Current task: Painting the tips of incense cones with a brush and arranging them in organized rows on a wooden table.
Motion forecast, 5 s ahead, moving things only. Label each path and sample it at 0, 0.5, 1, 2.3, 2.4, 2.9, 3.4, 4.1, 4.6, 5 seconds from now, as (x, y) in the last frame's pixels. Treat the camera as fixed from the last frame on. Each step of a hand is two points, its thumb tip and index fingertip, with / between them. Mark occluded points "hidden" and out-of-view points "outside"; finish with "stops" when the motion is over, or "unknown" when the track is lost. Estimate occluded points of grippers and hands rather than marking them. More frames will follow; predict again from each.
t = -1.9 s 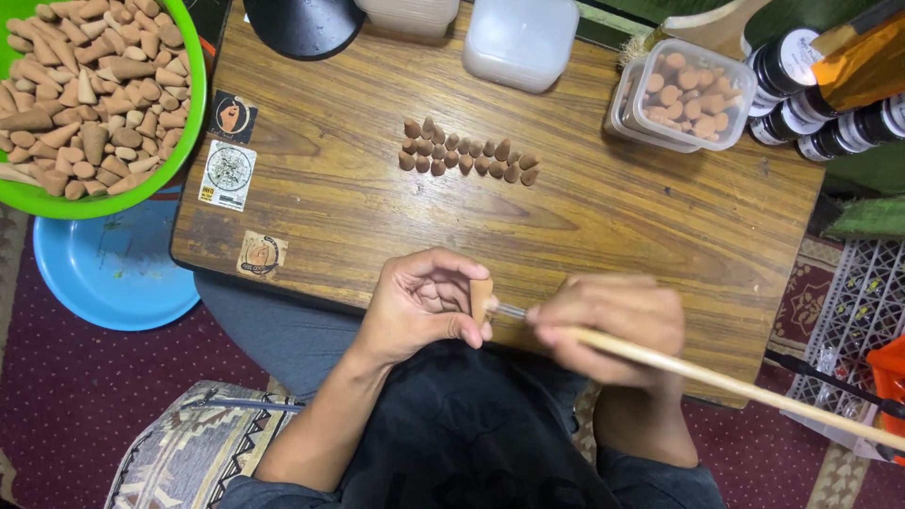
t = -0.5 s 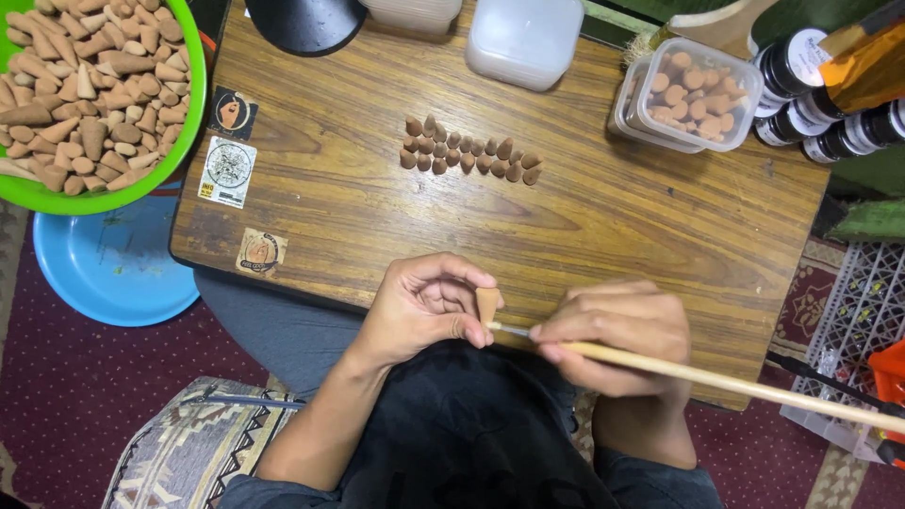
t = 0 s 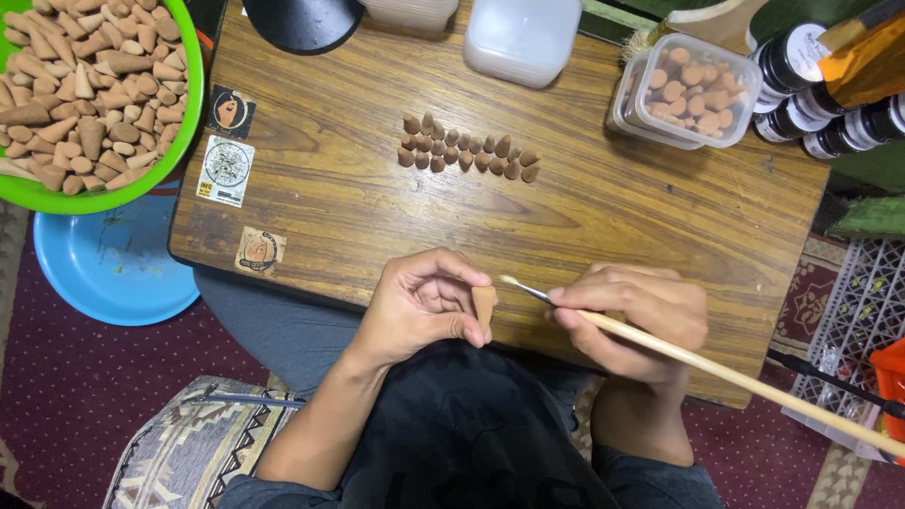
long wooden paintbrush: (707, 365) (710, 358) (708, 366) (710, 357) (707, 364) (712, 358) (704, 385) (726, 328) (726, 320) (721, 320)
tan incense cone: (484, 304) (486, 287) (498, 299) (488, 289) (490, 288) (485, 283) (488, 269) (453, 190) hidden hidden
left hand: (491, 339)/(489, 281) (499, 304)/(495, 270) (498, 293)/(495, 286) (498, 291)/(478, 286) (500, 290)/(480, 286) (495, 293)/(476, 276) (490, 283)/(483, 258) (435, 194)/(446, 197) (453, 165)/(454, 172) (455, 162)/(457, 170)
right hand: (551, 302)/(547, 304) (562, 318)/(556, 322) (554, 327)/(546, 334) (556, 294)/(550, 297) (560, 313)/(549, 315) (558, 292)/(553, 294) (562, 310)/(557, 314) (580, 257)/(580, 257) (573, 251)/(572, 248) (567, 253)/(567, 251)

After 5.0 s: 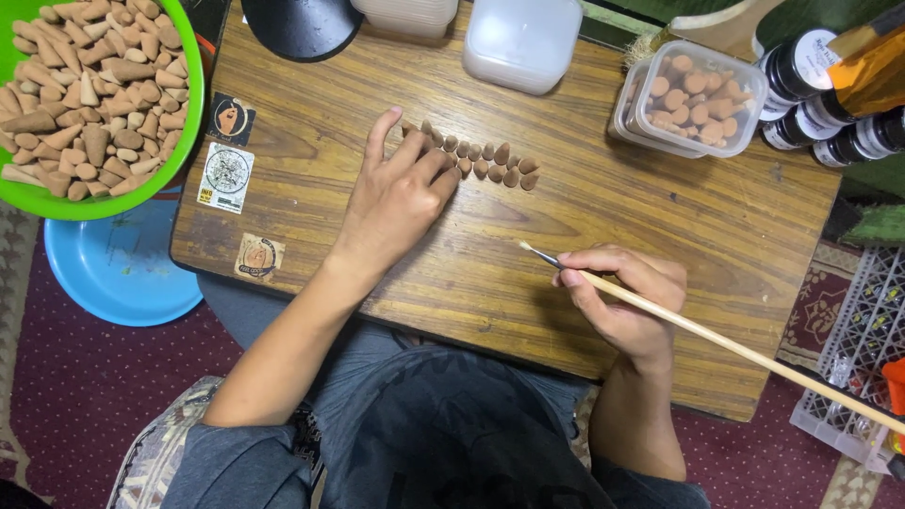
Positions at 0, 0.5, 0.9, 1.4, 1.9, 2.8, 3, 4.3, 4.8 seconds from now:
long wooden paintbrush: (717, 338) (713, 337) (710, 335) (584, 283) (371, 194) (390, 185) (436, 214) (703, 385) (690, 381)
tan incense cone: hidden hidden hidden hidden hidden (60, 75) (118, 117) (486, 288) (484, 299)
left hand: (452, 171)/(454, 178) (454, 165)/(455, 174) (437, 179)/(432, 175) (318, 221)/(327, 193) (156, 141)/(147, 116) (58, 86)/(50, 61) (138, 117)/(106, 98) (490, 304)/(493, 265) (487, 306)/(490, 277)
right hand: (562, 266)/(561, 263) (559, 266)/(558, 263) (550, 264)/(550, 259) (438, 239)/(430, 231) (275, 205)/(276, 197) (299, 197)/(298, 189) (338, 216)/(338, 209) (553, 333)/(550, 332) (528, 339)/(525, 347)

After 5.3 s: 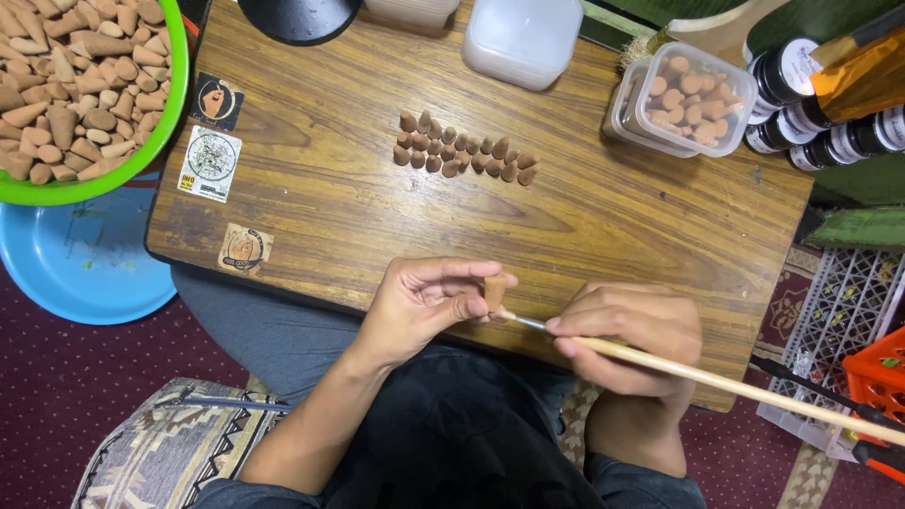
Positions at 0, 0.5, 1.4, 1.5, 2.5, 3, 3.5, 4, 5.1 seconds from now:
long wooden paintbrush: (704, 378) (706, 384) (707, 380) (702, 383) (703, 375) (704, 369) (707, 366) (704, 371) (693, 396)
tan incense cone: (493, 293) (492, 301) (490, 303) (492, 304) (483, 315) (487, 309) (484, 310) (486, 315) (485, 321)
left hand: (490, 303)/(498, 265) (487, 319)/(496, 273) (486, 325)/(500, 278) (485, 322)/(502, 277) (481, 339)/(492, 290) (483, 330)/(499, 282) (483, 327)/(498, 287) (481, 328)/(496, 294) (475, 342)/(489, 304)
right hand: (553, 341)/(547, 339) (557, 346)/(546, 348) (554, 342)/(550, 345) (545, 348)/(544, 356) (558, 321)/(552, 322) (554, 320)/(551, 320) (563, 326)/(554, 324) (560, 331)/(554, 330) (529, 360)/(528, 360)

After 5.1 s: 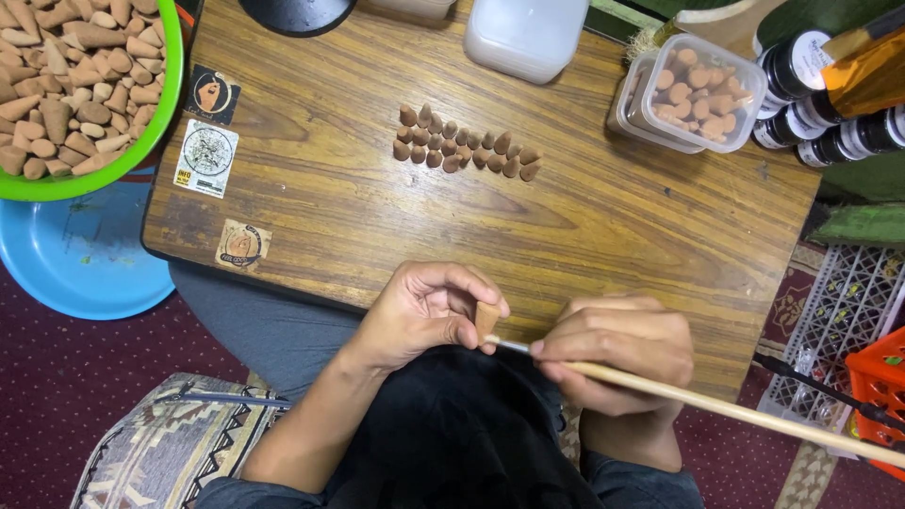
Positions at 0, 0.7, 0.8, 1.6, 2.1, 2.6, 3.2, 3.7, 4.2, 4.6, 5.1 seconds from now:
long wooden paintbrush: (699, 400) (697, 391) (693, 404) (716, 370) (707, 375) (713, 369) (704, 388) (701, 389) (701, 388) (705, 376) (739, 324)
tan incense cone: (486, 320) (478, 325) (479, 325) (489, 305) (486, 311) (485, 314) (483, 322) (476, 325) (476, 320) (474, 325) (472, 222)
left hand: (476, 341)/(491, 303) (469, 353)/(478, 304) (472, 350)/(478, 304) (498, 343)/(491, 290) (489, 327)/(476, 304) (489, 330)/(479, 301) (480, 332)/(477, 307) (480, 343)/(481, 307) (468, 325)/(482, 304) (470, 331)/(486, 309) (471, 228)/(476, 219)
right hand: (530, 361)/(530, 360) (545, 351)/(544, 348) (530, 372)/(533, 370) (573, 309)/(571, 305) (553, 330)/(555, 326) (575, 323)/(570, 318) (549, 352)/(548, 355) (544, 350)/(539, 352) (545, 348)/(541, 346) (557, 321)/(550, 323) (597, 267)/(596, 265)

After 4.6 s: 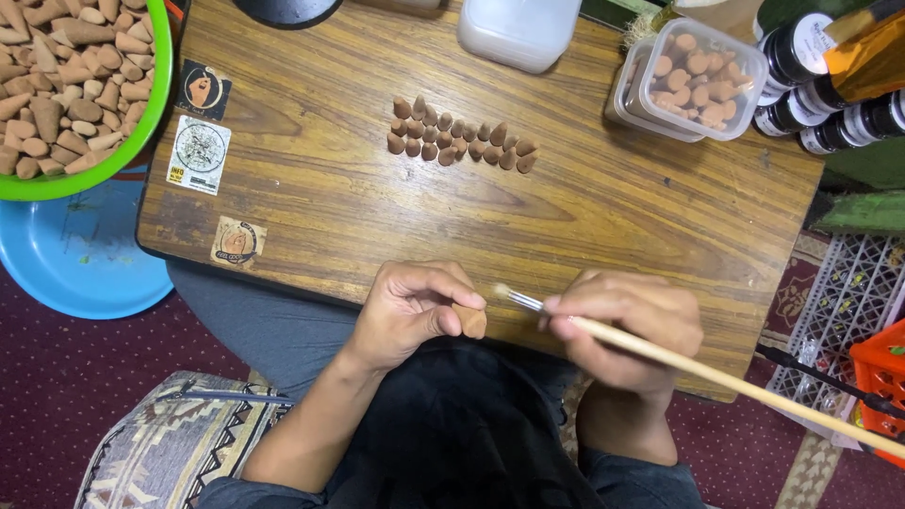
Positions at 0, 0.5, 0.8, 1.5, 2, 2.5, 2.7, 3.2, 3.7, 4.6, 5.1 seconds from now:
long wooden paintbrush: (703, 370) (738, 317) (737, 295) (727, 285) (699, 282) (500, 209) (400, 178) (367, 166) (402, 169) (423, 181) (451, 207)
tan incense cone: (471, 321) (468, 217) (467, 163) stops
tan incense cone: hidden hidden hidden hidden hidden hidden hidden hidden hidden outside (9, 78)
left hand: (466, 327)/(482, 304) (466, 223)/(471, 214) (472, 165)/(467, 167) (472, 155)/(464, 155) (435, 200)/(435, 212) (192, 143)/(194, 132) (116, 108)/(113, 84) (28, 59)/(43, 51) (25, 63)/(38, 53) outside (15, 92)/(4, 71)
right hand: (553, 316)/(546, 318) (594, 261)/(594, 258) (591, 248)/(594, 245) (581, 242)/(583, 236) (555, 239)/(557, 231) (390, 195)/(392, 190) (307, 191)/(305, 184) (284, 193)/(283, 185) (308, 190)/(310, 183) (318, 199)/(316, 190) (337, 219)/(334, 213)

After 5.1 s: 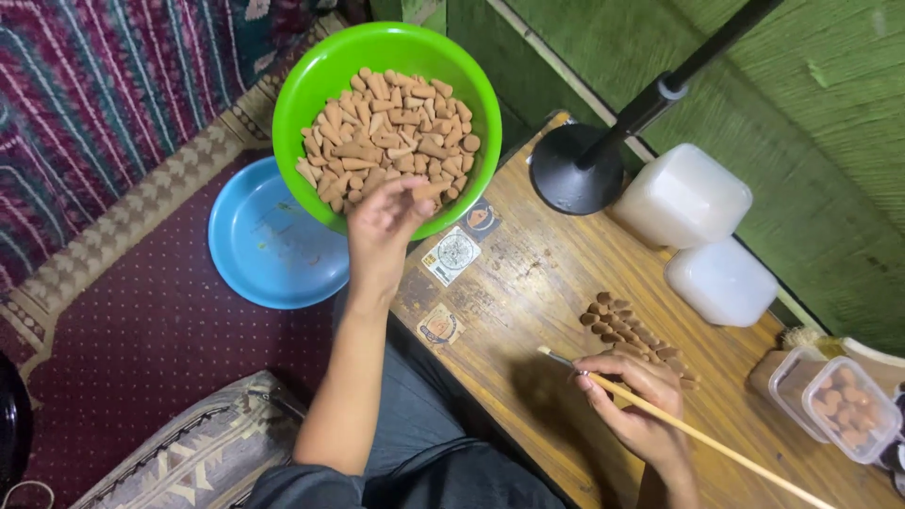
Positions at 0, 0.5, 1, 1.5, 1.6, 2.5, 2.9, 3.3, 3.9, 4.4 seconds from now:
long wooden paintbrush: (690, 430) (734, 499) outside outside outside outside outside outside outside outside
tan incense cone: (430, 191) (507, 287) (620, 411) (638, 462) (634, 462) (629, 486) (630, 473) (634, 478) (641, 480) (639, 486)
left hand: (434, 204)/(424, 182) (502, 308)/(498, 280) (624, 429)/(634, 399) (636, 475)/(646, 433) (631, 474)/(640, 432) (624, 501)/(637, 456) (627, 501)/(640, 444) (629, 505)/(645, 454) outside/(645, 455) outside/(645, 459)
right hand: (577, 378)/(576, 372) (607, 423)/(611, 418) (683, 481)/(679, 469) outside outside outside outside outside outside outside

